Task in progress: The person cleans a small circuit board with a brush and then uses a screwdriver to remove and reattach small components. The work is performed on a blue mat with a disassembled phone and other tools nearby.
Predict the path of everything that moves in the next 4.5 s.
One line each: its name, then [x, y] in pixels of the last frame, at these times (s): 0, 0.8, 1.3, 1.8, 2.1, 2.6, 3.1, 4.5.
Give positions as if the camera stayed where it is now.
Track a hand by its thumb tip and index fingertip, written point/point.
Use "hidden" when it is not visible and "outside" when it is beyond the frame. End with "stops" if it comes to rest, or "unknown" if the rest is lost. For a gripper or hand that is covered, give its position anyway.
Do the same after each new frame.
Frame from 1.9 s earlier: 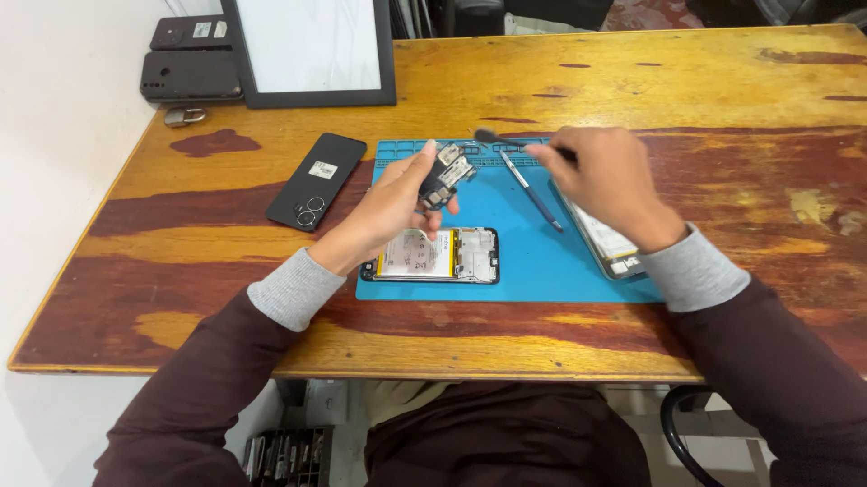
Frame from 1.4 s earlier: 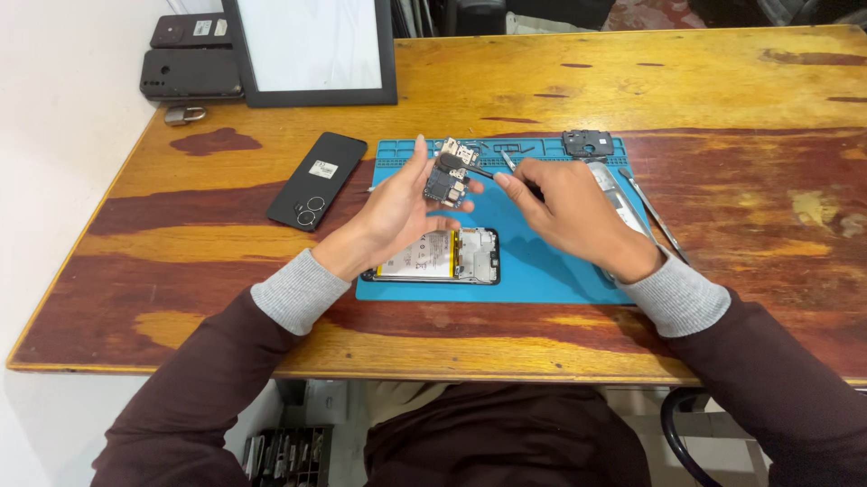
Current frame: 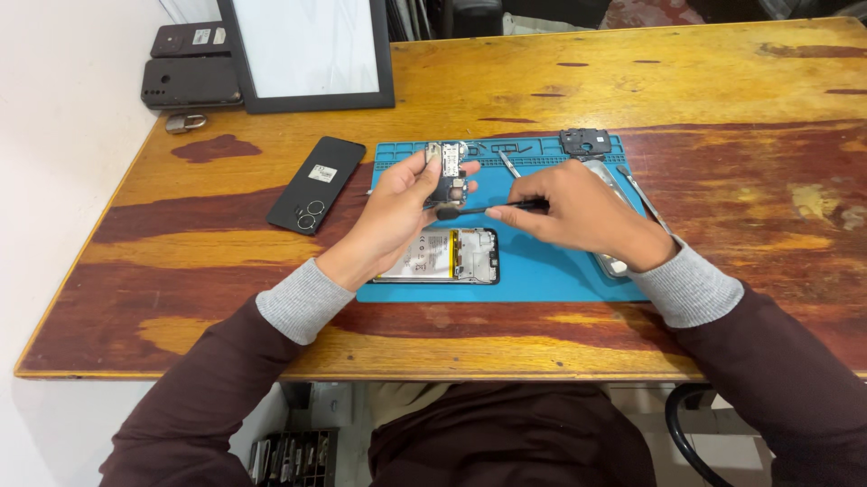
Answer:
small circuit board: [446, 176] [441, 175] [448, 184] [451, 185] [464, 185] [460, 185] [449, 179] [449, 177]
black cleaning brush: [501, 208] [497, 203] [520, 162] [530, 165] [515, 179] [512, 179] [507, 191] [504, 203]
left hand: [436, 158]/[462, 162] [432, 154]/[461, 162] [443, 165]/[469, 173] [445, 164]/[473, 170] [470, 201]/[483, 170] [473, 215]/[481, 170] [433, 166]/[463, 163] [432, 159]/[462, 161]
right hand: [495, 220]/[517, 220] [496, 210]/[515, 210] [514, 168]/[533, 172] [521, 171]/[545, 183] [503, 181]/[527, 201] [504, 185]/[537, 202] [499, 199]/[530, 212] [489, 209]/[514, 216]

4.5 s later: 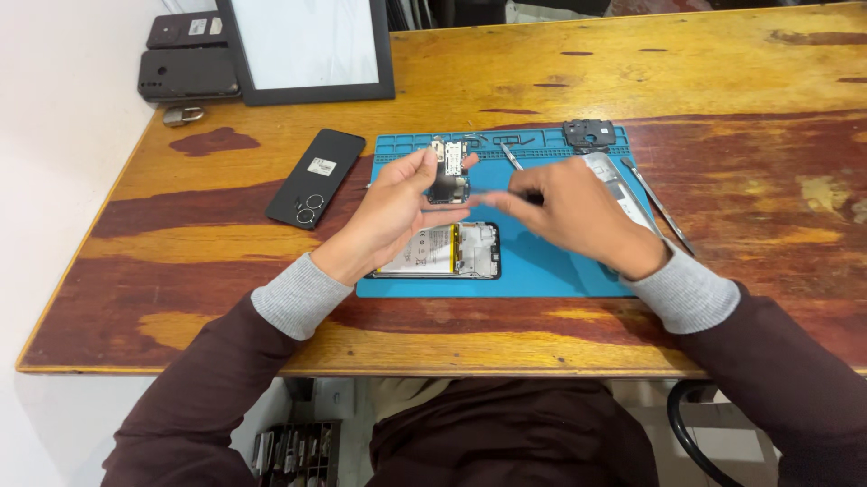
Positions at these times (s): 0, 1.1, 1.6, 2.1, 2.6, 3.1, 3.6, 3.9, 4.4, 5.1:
small circuit board: [448, 172] [423, 193] [434, 201] [436, 175] [426, 166] [426, 167] [427, 167] [429, 168] [429, 168] [442, 176]
black cleaning brush: [504, 198] [556, 156] stops
blue-handled flat metal screwdriver tool: [518, 165] [518, 165] [552, 190] [523, 163] [521, 184] [528, 186] [526, 185] [525, 188] [518, 185] [511, 191]
left hand: [431, 153]/[463, 154] [422, 163]/[437, 173] [430, 173]/[475, 184] [413, 148]/[448, 154] [442, 166]/[442, 151] [444, 166]/[444, 151] [444, 167]/[444, 153] [446, 169]/[446, 155] [445, 166]/[445, 154] [439, 160]/[454, 158]
right hand: [489, 204]/[516, 211] [538, 178]/[545, 152] [532, 192]/[542, 186] [520, 169]/[511, 131] [506, 190]/[504, 177] [506, 193]/[501, 178] [505, 192]/[506, 176] [503, 194]/[507, 187] [507, 190]/[509, 182] [496, 199]/[500, 188]

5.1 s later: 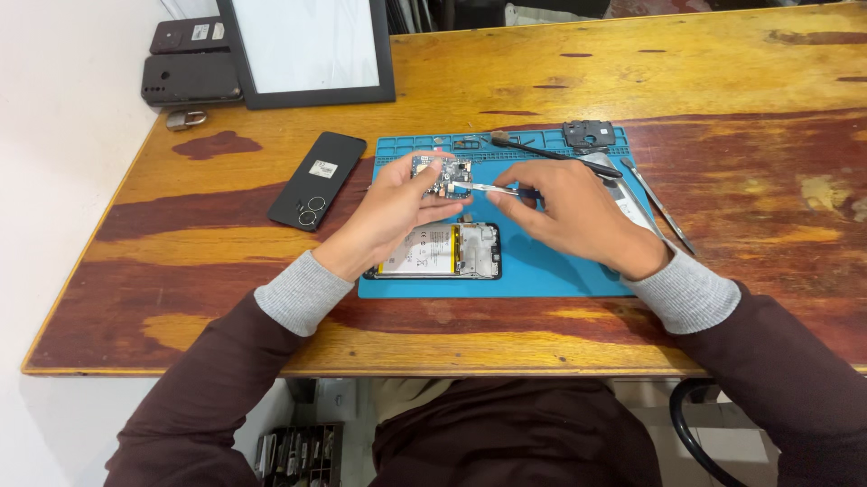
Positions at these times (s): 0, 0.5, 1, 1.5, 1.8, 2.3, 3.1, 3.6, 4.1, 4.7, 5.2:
small circuit board: [442, 177] [431, 157] [436, 162] [434, 174] [440, 177] [465, 178] [465, 173] [467, 176] [464, 183] [439, 199] [432, 198]
blue-handled flat metal screwdriver tool: [509, 191] [514, 186] [514, 185] [512, 185] [509, 188] [510, 187] [510, 190] [510, 190] [524, 181] [566, 146] [573, 153]
left hand: [438, 161]/[454, 160] [431, 152]/[437, 149] [438, 164]/[442, 151] [450, 184]/[440, 148] [452, 184]/[447, 163] [454, 188]/[454, 158] [453, 187]/[454, 160] [454, 189]/[456, 165] [452, 183]/[454, 161] [436, 169]/[430, 154] [444, 181]/[448, 173]
right hand: [495, 200]/[500, 189] [499, 191]/[503, 186] [500, 191]/[504, 183] [499, 187]/[501, 182] [496, 194]/[498, 188] [499, 189]/[502, 184] [497, 196]/[499, 193] [496, 195]/[497, 188] [507, 182]/[513, 178] [546, 150]/[556, 149] [556, 157]/[570, 154]

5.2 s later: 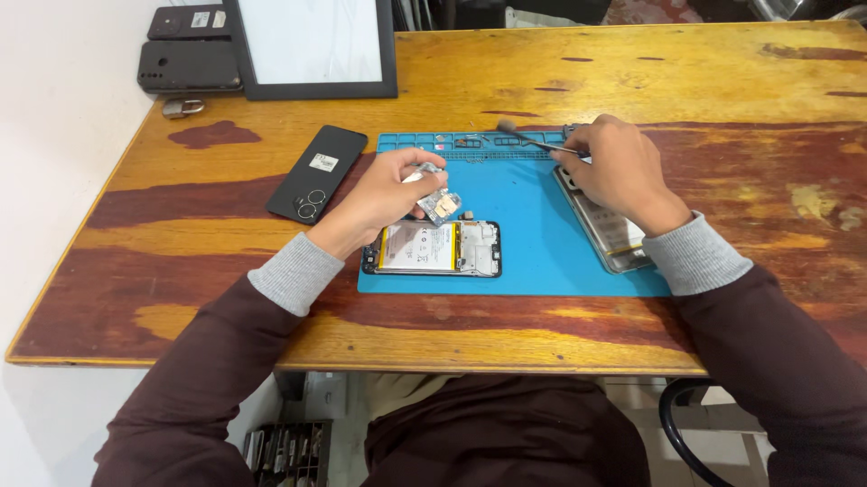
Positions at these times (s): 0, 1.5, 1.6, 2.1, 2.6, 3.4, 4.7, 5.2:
small circuit board: [432, 193] [424, 190] [430, 184] [449, 173] [447, 163] [458, 161] [440, 171] [450, 191]
black cleaning brush: [558, 146] [494, 178] [493, 188] [501, 166] [501, 179] [513, 157] [537, 182] [511, 198]
blue-handled flat metal screwdriver tool: [573, 153] [527, 173] [527, 178] [544, 171] [535, 178] [548, 161] [569, 176] [536, 176]
left hand: [445, 177]/[448, 169] [427, 162]/[443, 166] [428, 159]/[444, 155] [449, 182]/[465, 160] [446, 184]/[450, 137] [450, 176]/[459, 137] [433, 176]/[440, 151] [458, 189]/[460, 185]
right hand: [556, 157]/[570, 154] [513, 173]/[526, 195] [507, 184]/[522, 198] [515, 168]/[539, 193] [510, 177]/[546, 207] [524, 156]/[558, 192] [533, 180]/[547, 186] [520, 180]/[530, 190]

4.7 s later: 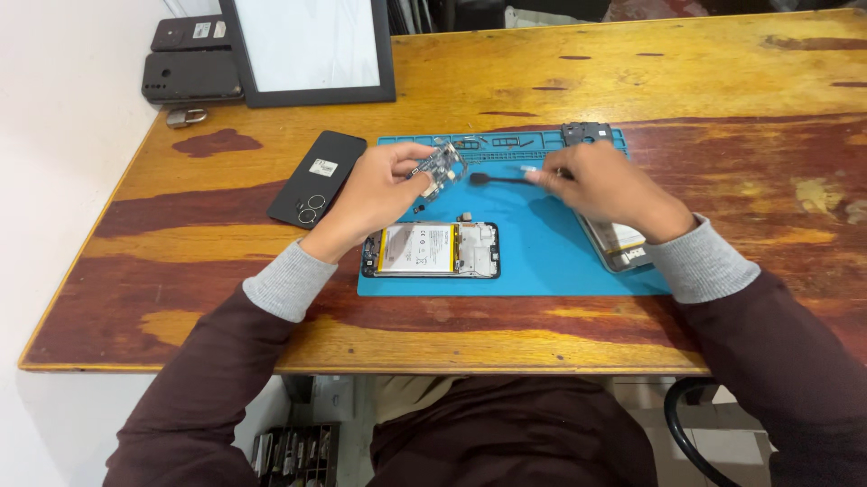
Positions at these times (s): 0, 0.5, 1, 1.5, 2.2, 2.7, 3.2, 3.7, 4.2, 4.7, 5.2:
small circuit board: [436, 172] [447, 192] [447, 198] [446, 200] [446, 203] [454, 217] [458, 219] [461, 222] [441, 201] [425, 187] [419, 179]
black cleaning brush: [532, 181] [507, 197] [507, 197] [507, 197] [507, 197] [507, 197] [507, 197] [511, 196] [515, 195] [513, 165] [498, 183]
blue-handled flat metal screwdriver tool: [565, 174] [531, 175] [525, 192] [523, 191] [523, 193] [521, 204] [519, 202] [521, 200] [540, 190] [527, 159] [527, 177]
left hand: [429, 177]/[436, 152] [454, 190]/[457, 186] [458, 192]/[456, 189] [463, 185]/[459, 195] [464, 188]/[460, 200] [468, 205]/[470, 209] [472, 205]/[471, 216] [477, 205]/[478, 206] [457, 185]/[450, 194] [438, 164]/[436, 166] [436, 157]/[434, 157]
right hand: [529, 179]/[544, 185] [516, 180]/[527, 189] [506, 198]/[503, 190] [504, 197]/[504, 193] [502, 198]/[509, 192] [486, 216]/[483, 201] [490, 210]/[489, 204] [490, 202]/[492, 212] [519, 210]/[525, 190] [521, 169]/[530, 190] [507, 188]/[514, 195]

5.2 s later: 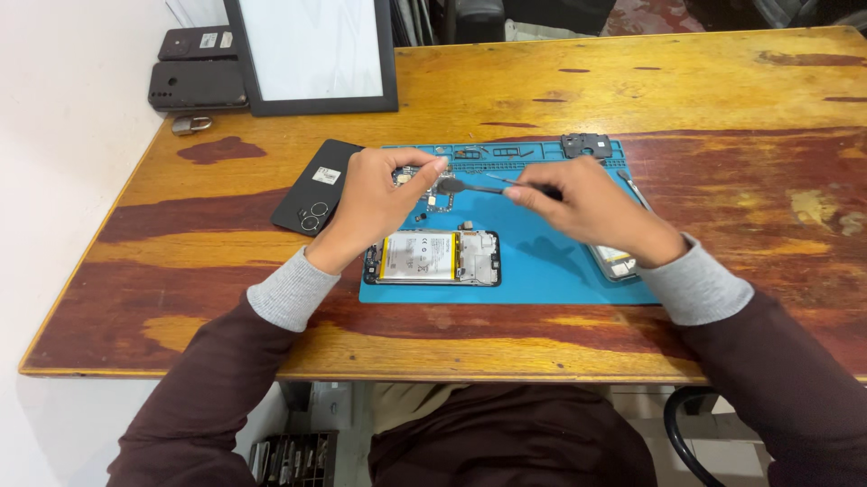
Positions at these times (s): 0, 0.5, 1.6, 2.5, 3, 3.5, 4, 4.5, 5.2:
small circuit board: [425, 188] [427, 191] [430, 184] [428, 186] [430, 188] [437, 195] [441, 199] [456, 213] [454, 209]
black cleaning brush: [503, 192] [504, 181] [509, 187] [516, 181] [511, 202] [502, 205] [543, 194] [538, 180] [538, 180]
blue-handled flat metal screwdriver tool: [531, 187] [531, 179] [539, 183] [550, 178] [549, 194] [534, 199] [554, 186] hidden hidden
left hand: [443, 166]/[441, 167] [445, 167]/[444, 167] [443, 159]/[443, 160] [445, 164]/[445, 163] [446, 166]/[446, 165] [454, 172]/[454, 173] [459, 178]/[459, 179] [476, 200]/[476, 196] [473, 193]/[473, 189]
right hand: [512, 198]/[518, 204] [511, 188]/[517, 195] [512, 191]/[522, 203] [518, 184]/[522, 193] [514, 206]/[523, 215] [505, 211]/[519, 222] [526, 196]/[541, 190] [506, 189]/[504, 184] [491, 204]/[490, 209]

